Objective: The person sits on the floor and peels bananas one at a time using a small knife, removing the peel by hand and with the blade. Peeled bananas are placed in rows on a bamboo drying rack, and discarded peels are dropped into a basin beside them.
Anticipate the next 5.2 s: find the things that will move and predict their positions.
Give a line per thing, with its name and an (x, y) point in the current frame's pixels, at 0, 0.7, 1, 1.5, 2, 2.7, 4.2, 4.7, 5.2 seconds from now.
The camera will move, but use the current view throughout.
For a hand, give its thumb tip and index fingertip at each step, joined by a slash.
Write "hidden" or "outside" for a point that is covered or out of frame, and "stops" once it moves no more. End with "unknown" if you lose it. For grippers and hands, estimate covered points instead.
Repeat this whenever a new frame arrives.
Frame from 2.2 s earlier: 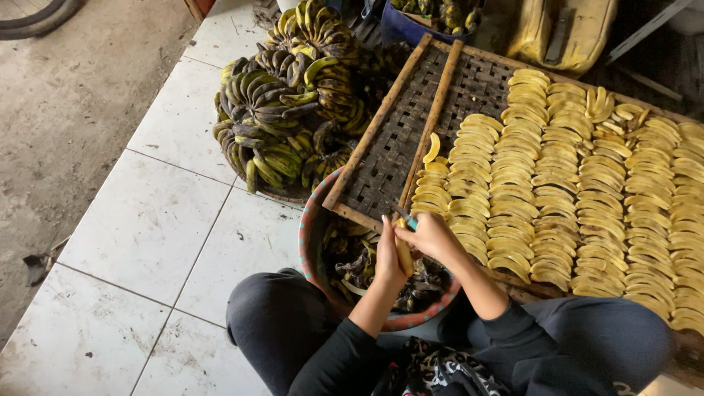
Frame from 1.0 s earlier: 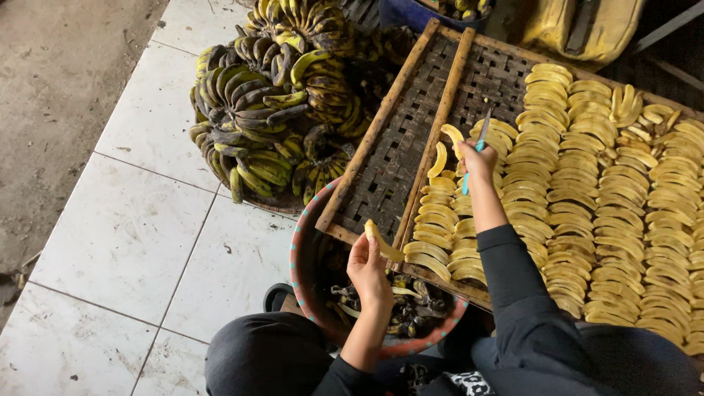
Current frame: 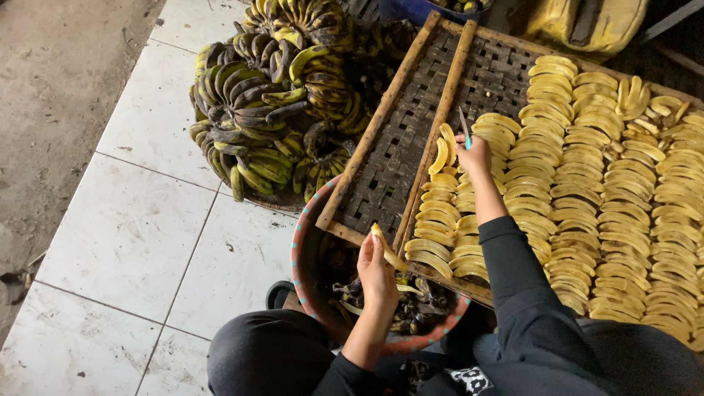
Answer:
small knife with teal handle: (466, 136) (466, 156) (475, 127) (478, 155) (443, 278) (427, 275) (392, 242) (402, 241) (406, 228)
peeled banana slice: (386, 249) (450, 141) (457, 128) stops
small banana: hidden hidden hidden hidden hidden hidden (368, 225) (347, 219) (375, 217)
left hand: (376, 239)/(378, 229) (392, 236)/(386, 223) (388, 239)/(389, 227) (396, 244)/(391, 238) (375, 259)/(370, 248) (386, 272)/(387, 260) (356, 213)/(365, 215) (346, 216)/(349, 209) (369, 221)/(374, 206)
right hand: (452, 139)/(455, 133) (451, 153)/(452, 160) (458, 125)/(463, 124) (463, 152)/(465, 150) (432, 276)/(432, 271) (415, 272)/(420, 266) (391, 253)/(397, 238) (409, 251)/(414, 236) (380, 236)/(385, 213)

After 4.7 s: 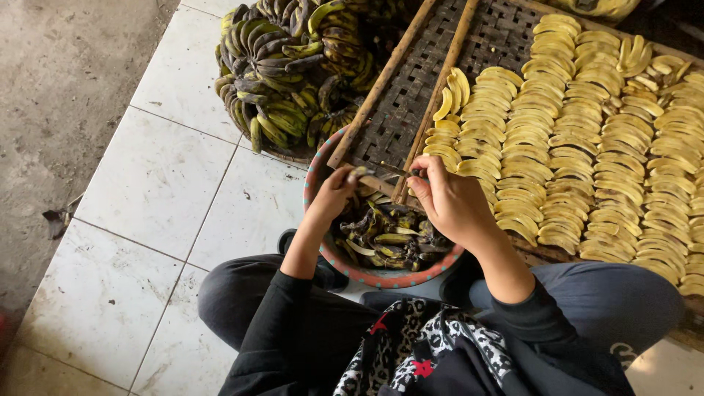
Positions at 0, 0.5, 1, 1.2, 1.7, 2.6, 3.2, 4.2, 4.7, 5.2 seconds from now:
small knife with teal handle: (405, 173) (410, 171) (423, 170) (417, 177) (399, 207) (395, 200) (374, 202) (409, 160) (426, 139) (430, 167)
small banana: (356, 175) (384, 162) (386, 181) (382, 184) (388, 186) (364, 176) (344, 173) (376, 185) (390, 180) (408, 185)
left hand: (355, 171)/(359, 166) (376, 163)/(382, 151) (386, 175)/(385, 169) (372, 173)/(377, 175) (411, 188)/(389, 172) (364, 155)/(370, 145) (322, 152)/(335, 151) (371, 157)/(381, 160) (390, 148)/(411, 141) (405, 164)/(421, 162)
right hand: (411, 181)/(417, 169) (386, 177)/(392, 158) (402, 166)/(403, 165) (409, 166)/(404, 174) (404, 167)/(394, 171) (386, 201)/(385, 200) (378, 213)/(374, 188) (394, 183)/(392, 165) (422, 159)/(429, 125) (427, 172)/(415, 163)

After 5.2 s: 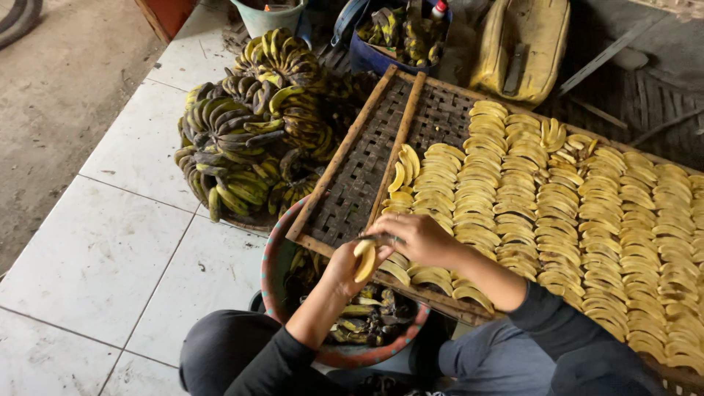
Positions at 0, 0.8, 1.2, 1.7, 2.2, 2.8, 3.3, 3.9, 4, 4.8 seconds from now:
small knife with teal handle: (387, 238) (452, 146) (370, 199) (361, 208) (451, 141) (459, 138) (470, 151) (455, 273) (443, 274) (412, 280)
small banana: (365, 260) (333, 237) (346, 208) (364, 199) (447, 137) stops
left hand: (365, 230)/(381, 228) (317, 231)/(320, 230) (314, 209)/(309, 198) (332, 203)/(324, 190) (329, 216)/(324, 210) (329, 239)/(325, 237) (330, 334)/(328, 311) (396, 305)/(394, 292) (373, 312)/(379, 295) (366, 334)/(349, 331)
right hand: (384, 242)/(373, 234) (442, 148)/(445, 150) (358, 204)/(354, 207) (347, 225)/(345, 217) (440, 145)/(442, 144) (451, 146)/(449, 141) (463, 155)/(461, 150) (448, 275)/(446, 263) (443, 279)/(438, 268) (411, 285)/(409, 273)

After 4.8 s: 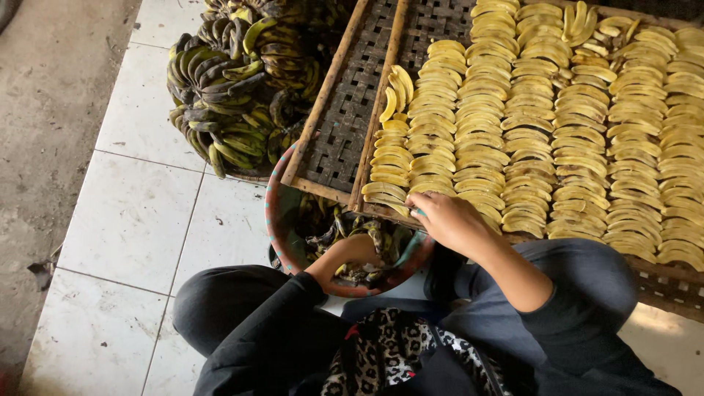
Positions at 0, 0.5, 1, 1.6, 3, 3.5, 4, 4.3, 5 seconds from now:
small knife with teal handle: (416, 211) (384, 248) (363, 239) (345, 244) (385, 189) (394, 181) (394, 191) (388, 192) (401, 219)
small banana: hidden (353, 257) (357, 224) (358, 216) (362, 190) (365, 195) (342, 198) (347, 202) (295, 181)
left hand: (384, 268)/(368, 267) (388, 270)/(378, 279) (329, 196)/(337, 204) (351, 190)/(365, 194) (355, 183)/(358, 187) (348, 182)/(349, 191) (337, 211)/(337, 175) (364, 202)/(341, 186) (316, 174)/(304, 163)
right hand: (415, 216)/(412, 205) (375, 251)/(384, 253) (371, 247)/(374, 222) (354, 249)/(360, 230) (364, 193)/(372, 178) (374, 185)/(372, 186) (371, 204)/(374, 197) (367, 200)/(366, 199) (394, 196)/(388, 198)

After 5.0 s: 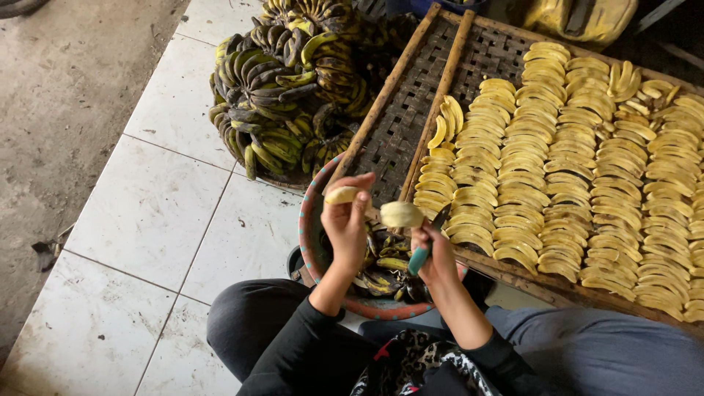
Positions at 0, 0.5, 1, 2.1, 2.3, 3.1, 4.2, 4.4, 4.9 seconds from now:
small knife with teal handle: (427, 244) (378, 243) (383, 231) (423, 156) (432, 143) (494, 82) (494, 80) (494, 85) (495, 65)
small banana: (343, 196) (350, 206) (360, 209) (396, 184) (398, 172) (413, 158) (490, 79) (489, 85) (507, 72)
banana peel: (400, 215) hidden hidden hidden hidden hidden hidden hidden (347, 279)
left hand: (365, 192)/(355, 179) (319, 183)/(329, 165) (334, 185)/(348, 184) (377, 157)/(400, 144) (387, 148)/(402, 136) (402, 147)/(409, 147) (394, 148)/(389, 137) (342, 206)/(335, 202) (393, 327)/(387, 292)
right hand: (422, 220)/(416, 221) (383, 253)/(378, 222) (384, 241)/(381, 213) (421, 160)/(425, 134) (417, 160)/(403, 125) (480, 87)/(482, 86) (482, 84)/(483, 83) (482, 89)/(483, 87) (488, 64)/(485, 58)

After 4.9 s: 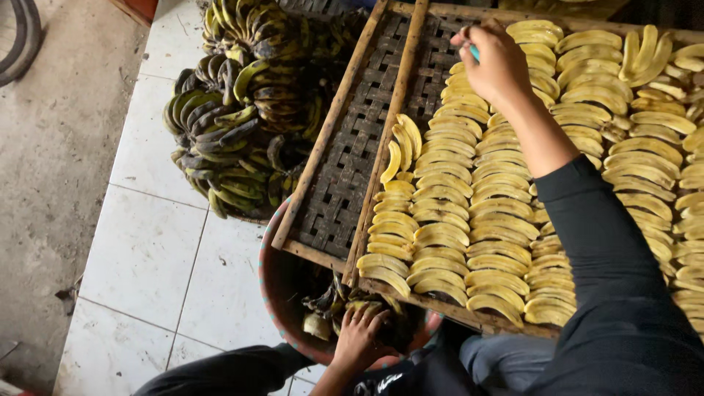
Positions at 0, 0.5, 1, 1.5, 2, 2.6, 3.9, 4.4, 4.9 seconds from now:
small knife with teal handle: (472, 48) (441, 193) (474, 284) (405, 287) hidden hidden hidden (397, 286) (412, 273)
small banana: hidden hidden hidden (382, 268) (377, 270) (386, 278) (363, 281) (381, 278) (387, 281)
left hand: (393, 352)/(385, 314) (394, 319)/(400, 293) (400, 309)/(388, 292) (384, 283)/(370, 269) (386, 275)/(377, 262) (393, 284)/(382, 275) (357, 274)/(353, 265) (382, 278)/(380, 261) (373, 269)/(382, 267)
right hand: (463, 49)/(457, 42) (462, 193)/(441, 186) (466, 286)/(463, 273) (390, 293)/(397, 260) (389, 277)/(391, 260) (391, 270)/(397, 266) (380, 292)/(385, 270) (380, 281)/(381, 275) (398, 265)/(398, 269)

